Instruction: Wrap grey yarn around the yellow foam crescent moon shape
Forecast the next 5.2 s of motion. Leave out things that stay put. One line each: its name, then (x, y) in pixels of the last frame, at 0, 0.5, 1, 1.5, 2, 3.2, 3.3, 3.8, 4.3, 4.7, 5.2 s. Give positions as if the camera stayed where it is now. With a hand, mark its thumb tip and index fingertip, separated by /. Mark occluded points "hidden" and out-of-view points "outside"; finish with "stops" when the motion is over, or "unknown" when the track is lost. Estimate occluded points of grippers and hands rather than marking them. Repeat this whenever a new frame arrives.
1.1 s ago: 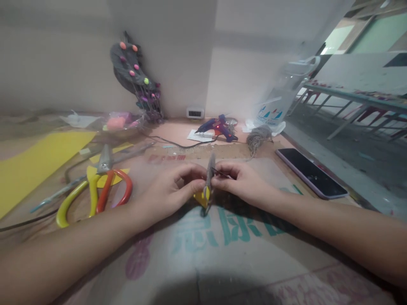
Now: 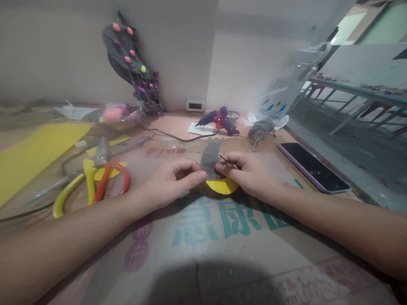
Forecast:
yellow foam crescent wrapped in grey yarn: (212, 169) (211, 167) (208, 162) (208, 163) (210, 163) (209, 163) (206, 159) stops
small dark thread snips: (229, 163) (232, 164) (228, 165) (223, 170) (228, 162) (234, 159) (229, 164) (225, 170) stops
right hand: (214, 166)/(223, 175) (218, 165)/(221, 173) (229, 171)/(218, 159) (221, 173)/(214, 169) (217, 167)/(221, 168) (219, 167)/(220, 153) (221, 175)/(218, 158) (223, 172)/(215, 165) (221, 170)/(216, 167) stops

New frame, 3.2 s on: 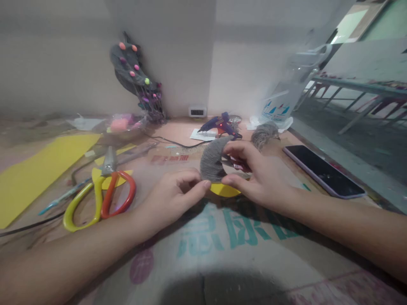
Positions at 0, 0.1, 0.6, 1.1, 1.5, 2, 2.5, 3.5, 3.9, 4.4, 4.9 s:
small dark thread snips: (237, 166) (232, 171) (228, 177) (228, 175) (229, 175) (227, 176) (229, 175) (227, 177) (228, 176) (223, 179) (223, 180)
right hand: (222, 175)/(223, 160) (225, 183)/(220, 166) (226, 179)/(218, 172) (224, 177)/(219, 174) (225, 179)/(220, 174) (224, 179)/(220, 177) (226, 180)/(221, 174) (224, 179)/(218, 178) (225, 180)/(219, 175) (224, 182)/(216, 178) (223, 180)/(217, 178)

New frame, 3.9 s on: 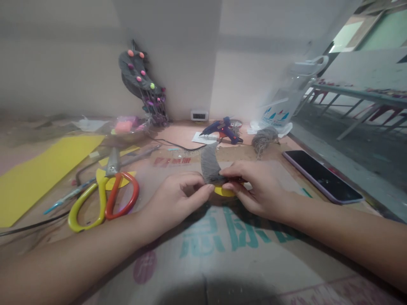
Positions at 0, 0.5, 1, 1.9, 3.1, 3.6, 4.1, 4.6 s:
yellow foam crescent wrapped in grey yarn: (211, 172) (211, 173) (211, 174) (216, 174) (220, 170) (218, 173) (216, 175) (216, 176)
small dark thread snips: (230, 179) (225, 182) (225, 182) (236, 181) (244, 172) (239, 172) (237, 172) (235, 171)
left hand: (213, 186)/(208, 201) (212, 190)/(207, 204) (214, 191)/(209, 203) (216, 187)/(213, 189) (191, 163)/(192, 172) (214, 188)/(212, 194) (214, 187)/(211, 199) (217, 190)/(209, 202)
right hand: (227, 183)/(222, 178) (227, 185)/(218, 180) (226, 182)/(219, 180) (224, 178)/(230, 186) (226, 170)/(233, 180) (222, 170)/(233, 183) (219, 174)/(229, 185) (218, 174)/(229, 185)

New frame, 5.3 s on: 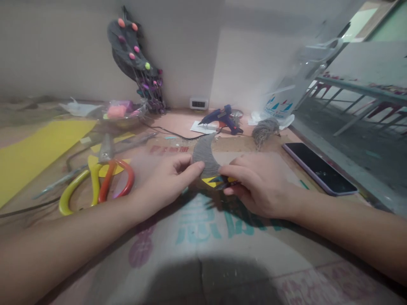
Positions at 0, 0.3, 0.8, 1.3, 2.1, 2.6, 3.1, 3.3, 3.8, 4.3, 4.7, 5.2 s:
right hand: (226, 187)/(220, 176) (226, 172)/(221, 170) (226, 174)/(222, 173) (225, 175)/(222, 175) (225, 174)/(222, 173) (223, 174)/(222, 176) (226, 173)/(222, 171) (226, 173)/(223, 171) (223, 175)/(221, 174) (224, 176)/(221, 176) (225, 174)/(222, 173) (222, 176)/(220, 174)

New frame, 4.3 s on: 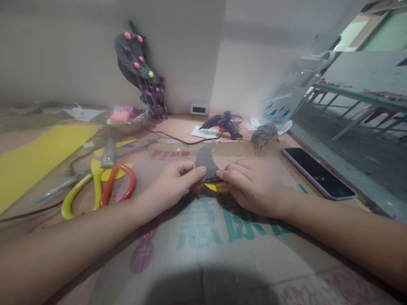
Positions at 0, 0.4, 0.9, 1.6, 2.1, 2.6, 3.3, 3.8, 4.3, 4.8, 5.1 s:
small dark thread snips: (217, 180) (222, 178) (220, 179) (228, 172) (226, 176) (225, 177) (226, 177) (223, 179) (226, 178) (224, 179) (221, 181)
right hand: (224, 181)/(222, 181) (226, 179)/(222, 177) (222, 180)/(220, 179) (227, 178)/(225, 170) (227, 177)/(224, 175) (226, 178)/(224, 177) (227, 177)/(224, 176) (225, 179)/(224, 180) (227, 179)/(224, 178) (226, 180)/(225, 179) (225, 182)/(224, 181)

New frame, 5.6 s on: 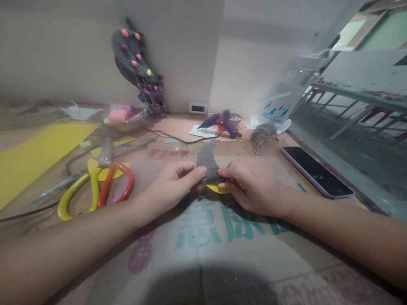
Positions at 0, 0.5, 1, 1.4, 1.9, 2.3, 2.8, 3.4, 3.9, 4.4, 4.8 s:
yellow foam crescent wrapped in grey yarn: (208, 168) (208, 167) (207, 167) (208, 168) (208, 167) (208, 167) (208, 167) (208, 168) (210, 165) (215, 162) (214, 163)
small dark thread snips: (221, 180) (219, 180) (225, 177) (220, 179) (217, 180) (225, 177) (221, 178) (222, 179) (234, 176) (236, 176) (237, 173)
left hand: (208, 168)/(200, 188) (208, 169)/(199, 189) (208, 168)/(200, 188) (209, 168)/(200, 189) (208, 169)/(199, 189) (208, 168)/(199, 188) (208, 167)/(200, 189) (209, 169)/(201, 189) (206, 163)/(199, 183) (208, 166)/(207, 170) (201, 160)/(204, 168)
right hand: (225, 180)/(222, 179) (225, 178)/(223, 181) (226, 179)/(221, 175) (224, 179)/(221, 179) (224, 179)/(223, 182) (224, 180)/(222, 176) (224, 178)/(223, 180) (224, 179)/(222, 179) (222, 173)/(225, 177) stops

